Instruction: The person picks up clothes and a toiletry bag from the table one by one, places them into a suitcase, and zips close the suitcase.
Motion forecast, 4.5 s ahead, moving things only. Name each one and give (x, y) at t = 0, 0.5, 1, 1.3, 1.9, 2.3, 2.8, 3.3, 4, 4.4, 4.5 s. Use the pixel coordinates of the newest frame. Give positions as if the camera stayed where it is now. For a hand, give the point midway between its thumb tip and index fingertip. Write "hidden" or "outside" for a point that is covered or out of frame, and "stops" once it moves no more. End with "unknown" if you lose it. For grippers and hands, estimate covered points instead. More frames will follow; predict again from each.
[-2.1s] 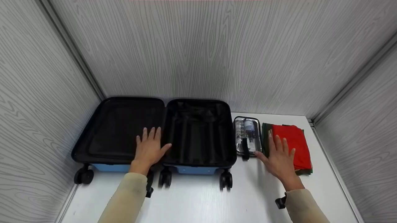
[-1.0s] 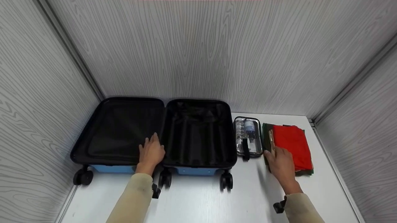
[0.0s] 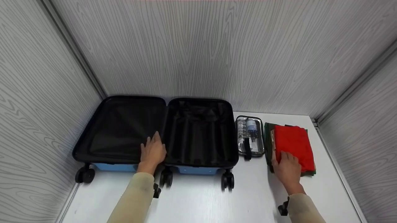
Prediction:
red folded garment: (294, 145) (294, 145) (294, 145) (294, 145) (294, 145) (292, 146) (291, 147) (290, 147) (286, 143) (277, 137) (273, 135)
right hand: (275, 152) (275, 153) (284, 149) (294, 148) (305, 152) (303, 152) (304, 151) (299, 150) (294, 140) (285, 134) (282, 132)

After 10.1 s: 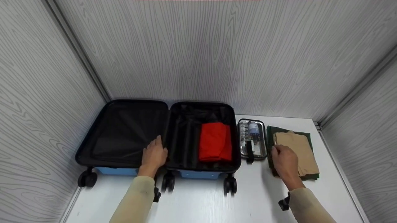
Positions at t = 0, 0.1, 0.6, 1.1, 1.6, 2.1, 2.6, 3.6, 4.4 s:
tan folded garment: (297, 153) (297, 153) (297, 153) (297, 153) (292, 153) (291, 153) (291, 153) (285, 151) (276, 145)
right hand: (272, 145) (276, 146) (300, 152) (305, 154) (301, 153) (306, 150) (302, 153) (291, 149) (284, 138)

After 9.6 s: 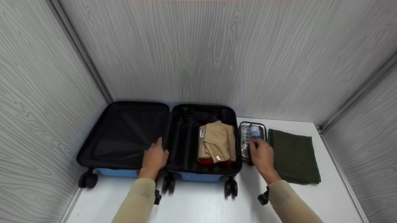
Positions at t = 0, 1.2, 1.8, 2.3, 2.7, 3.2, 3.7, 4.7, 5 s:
dark olive folded garment: (294, 157) (294, 157) (294, 157) (293, 156) (292, 156) (292, 155) (291, 155) (287, 154) (286, 150)
right hand: (248, 139) (308, 165) (310, 168) (310, 163) (307, 164) (308, 160) (305, 155) (300, 153) (298, 146)

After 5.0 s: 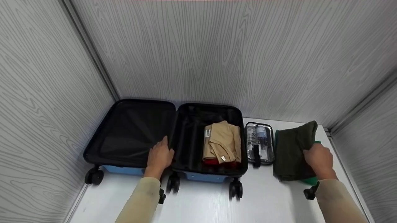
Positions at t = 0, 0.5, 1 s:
dark olive folded garment: (293, 153) (289, 144) (274, 130)
right hand: (306, 149) (300, 139) (283, 126)

